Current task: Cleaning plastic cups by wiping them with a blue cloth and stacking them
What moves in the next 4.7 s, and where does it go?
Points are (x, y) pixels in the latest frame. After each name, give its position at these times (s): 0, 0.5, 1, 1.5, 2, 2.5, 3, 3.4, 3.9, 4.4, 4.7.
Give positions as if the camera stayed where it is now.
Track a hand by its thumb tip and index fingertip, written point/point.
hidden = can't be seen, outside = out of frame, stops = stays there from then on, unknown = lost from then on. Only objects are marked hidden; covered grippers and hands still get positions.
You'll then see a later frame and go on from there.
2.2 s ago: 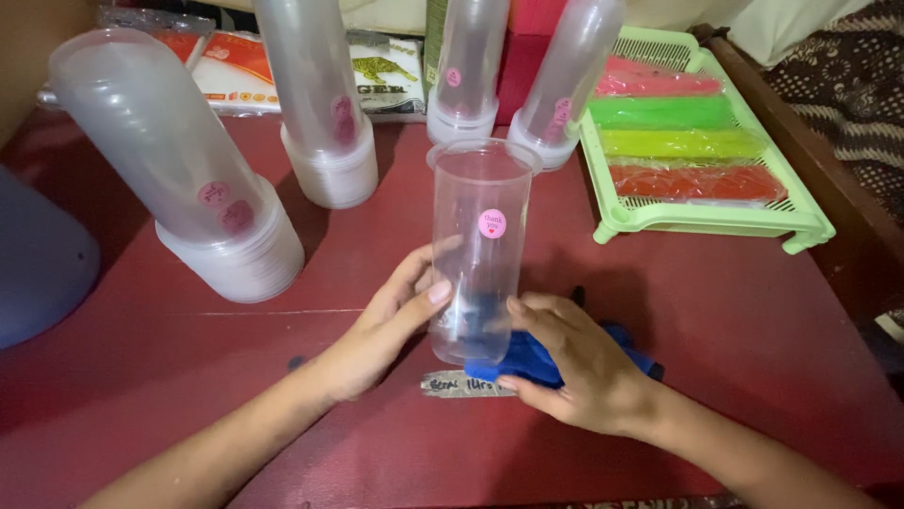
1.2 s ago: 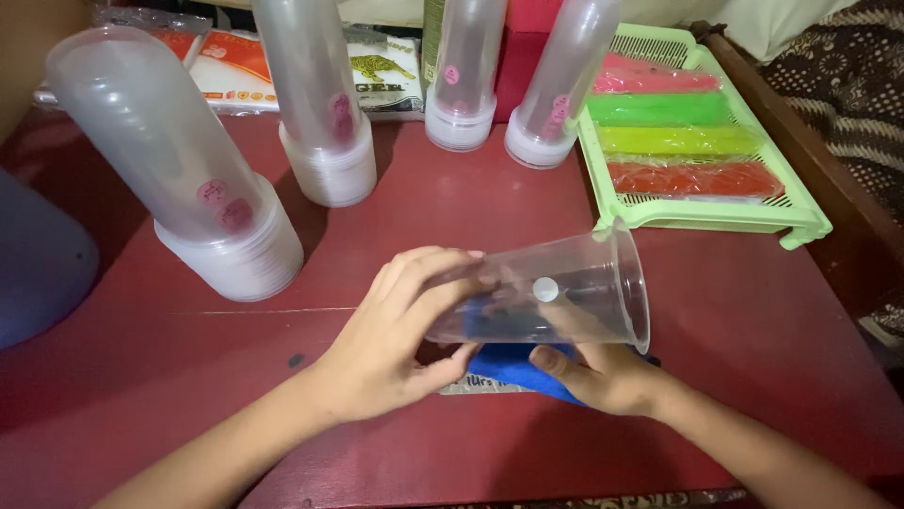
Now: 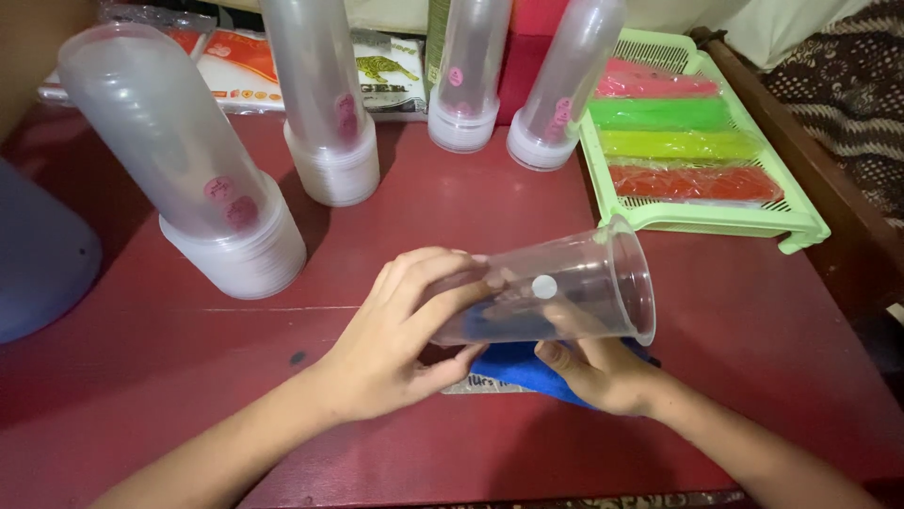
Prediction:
clear plastic cup with pink sticker: (545, 290) (507, 280) (495, 303) (494, 303) (505, 294) (525, 280) (551, 264) (571, 249) (574, 238) (556, 256) (536, 266)
left hand: (482, 343)/(494, 282) (486, 360)/(427, 286) (472, 402)/(471, 348) (498, 384)/(496, 366) (502, 382)/(525, 384) (507, 394)/(538, 388) (508, 398)/(531, 385) (501, 392)/(527, 361) (484, 398)/(522, 342) (482, 354)/(494, 296) (480, 346)/(461, 259)
right hand: (543, 344)/(503, 292) (540, 313)/(506, 309) (527, 310)/(515, 320) (532, 304)/(505, 301) (561, 298)/(504, 292) (564, 308)/(527, 260) (570, 318)/(551, 243) (575, 319)/(581, 224) (587, 315)/(591, 225) (581, 330)/(592, 250) (557, 334)/(567, 262)

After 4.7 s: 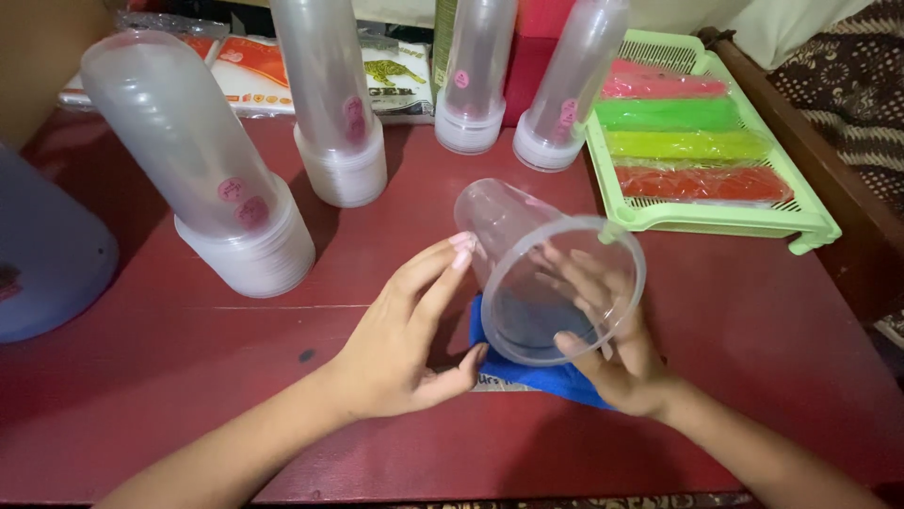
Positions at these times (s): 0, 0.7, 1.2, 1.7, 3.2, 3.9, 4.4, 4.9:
clear plastic cup with pink sticker: (540, 266) (518, 259) (520, 257) (524, 287) (572, 276) (443, 20) outside (302, 28)
left hand: (484, 345)/(465, 258) (491, 366)/(487, 289) (502, 395)/(482, 293) (494, 406)/(500, 314) (486, 370)/(471, 254) (285, 141)/(137, 76) (246, 131)/(45, 67) (248, 133)/(62, 64)
right hand: (561, 333)/(570, 262) (553, 342)/(559, 263) (588, 339)/(569, 266) (575, 345)/(569, 296) (569, 326)/(557, 246) (448, 59)/outside outside (269, 37)/outside

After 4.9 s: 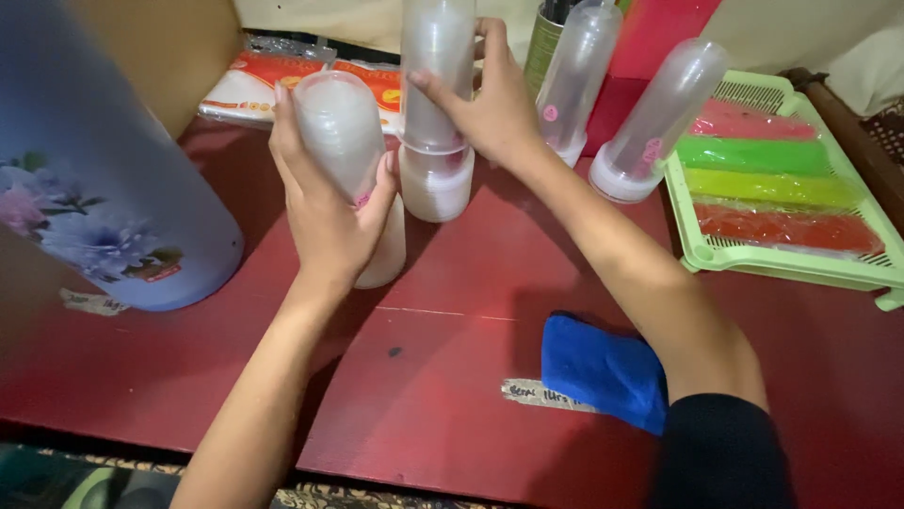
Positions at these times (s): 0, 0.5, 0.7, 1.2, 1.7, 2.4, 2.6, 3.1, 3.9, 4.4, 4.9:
clear plastic cup with pink sticker: (438, 68) (440, 78) (443, 81) (459, 78) hidden hidden hidden hidden hidden hidden hidden
tall stack of clear plastic cups: (438, 113) (438, 113) (438, 113) (454, 110) (440, 101) (443, 102) (444, 99) (442, 113) (426, 130) stops
left hand: (388, 154)/(279, 98) (388, 155)/(281, 98) (387, 155)/(279, 100) (499, 202)/(424, 142) (476, 168)/(390, 147) (478, 173)/(447, 159) (476, 172)/(469, 169) (484, 203)/(426, 193) (538, 269)/(524, 231) (539, 267)/(529, 235) (567, 271)/(567, 247)
right hand: (413, 75)/(464, 35) (451, 66)/(469, 82) (459, 69)/(459, 81) (486, 50)/(472, 53) (475, 77)/(457, 49) (480, 82)/(460, 55) (467, 95)/(466, 50) (460, 109)/(479, 62) (443, 125)/(435, 79) (448, 123)/(450, 64) (686, 18)/outside

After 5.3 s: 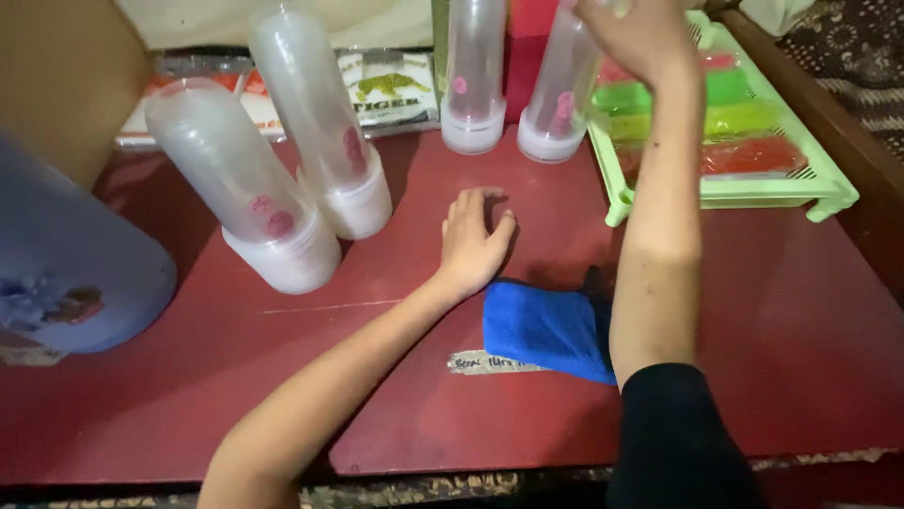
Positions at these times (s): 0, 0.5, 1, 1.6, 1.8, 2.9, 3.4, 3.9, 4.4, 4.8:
short stack of clear plastic cups: (565, 73) (577, 86) (552, 108) (549, 117) (556, 114) (577, 139) (578, 128) (561, 100) (549, 98) (549, 98)
clear plastic cup with pink sticker: hidden hidden hidden hidden hidden (613, 38) (612, 1) (538, 39) (465, 77) (455, 145)
left hand: (510, 217)/(503, 198) (560, 185)/(504, 134) (548, 181)/(505, 152) (528, 162)/(525, 156) (526, 163)/(528, 163) (561, 207)/(527, 176) (574, 209)/(528, 167) (574, 180)/(551, 147) (548, 210)/(534, 230) (509, 244)/(494, 255)
right hand: (567, 17)/outside (560, 43)/(595, 6) (552, 8)/outside (542, 23)/(554, 18) (557, 20)/(561, 22) outside outside unknown

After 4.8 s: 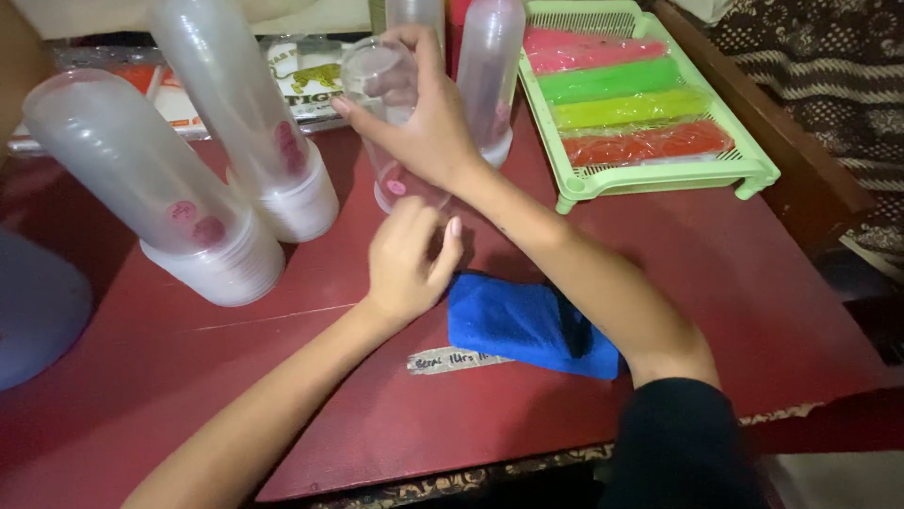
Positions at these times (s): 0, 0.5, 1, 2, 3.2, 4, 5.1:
clear plastic cup with pink sticker: (395, 124) (407, 157) (409, 165) (448, 159) (419, 180) (406, 195) (426, 209)
blue cloth: (533, 325) (533, 325) (524, 324) (560, 268) (457, 171) (450, 255) (472, 189)
left hand: (457, 222)/(444, 235) (438, 204)/(374, 158) (423, 188)/(354, 157) (395, 165)/(392, 149) (389, 177)/(440, 189) (370, 174)/(421, 182) (392, 183)/(439, 199)
right hand: (338, 108)/(384, 46) (396, 123)/(421, 72) (484, 338)/(476, 274) (529, 230)/(495, 209) (438, 187)/(440, 129) (421, 267)/(388, 220) (463, 203)/(428, 153)

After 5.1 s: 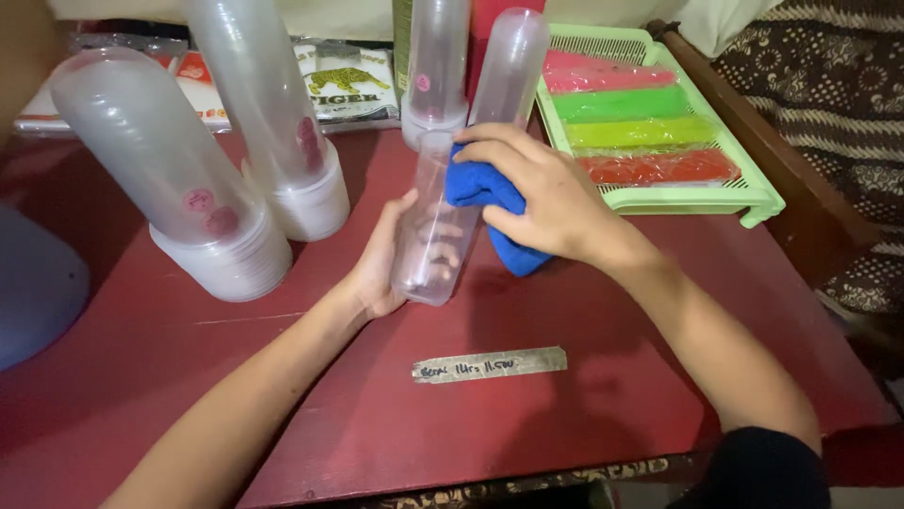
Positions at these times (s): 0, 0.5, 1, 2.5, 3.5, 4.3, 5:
clear plastic cup with pink sticker: (441, 219) (439, 211) (420, 223) (429, 224) (424, 232) stops
blue cloth: (494, 202) (488, 306) (468, 263) (480, 219) (464, 223) (455, 218) (464, 209)
left hand: (409, 191)/(453, 210) (407, 180)/(458, 200) (394, 190)/(438, 208) (389, 181)/(467, 210) stops
right hand: (484, 216)/(453, 164) (442, 316)/(409, 265) (430, 269)/(409, 228) (469, 243)/(434, 206) (452, 244)/(424, 206) (448, 250)/(418, 216) (455, 239)/(435, 185)

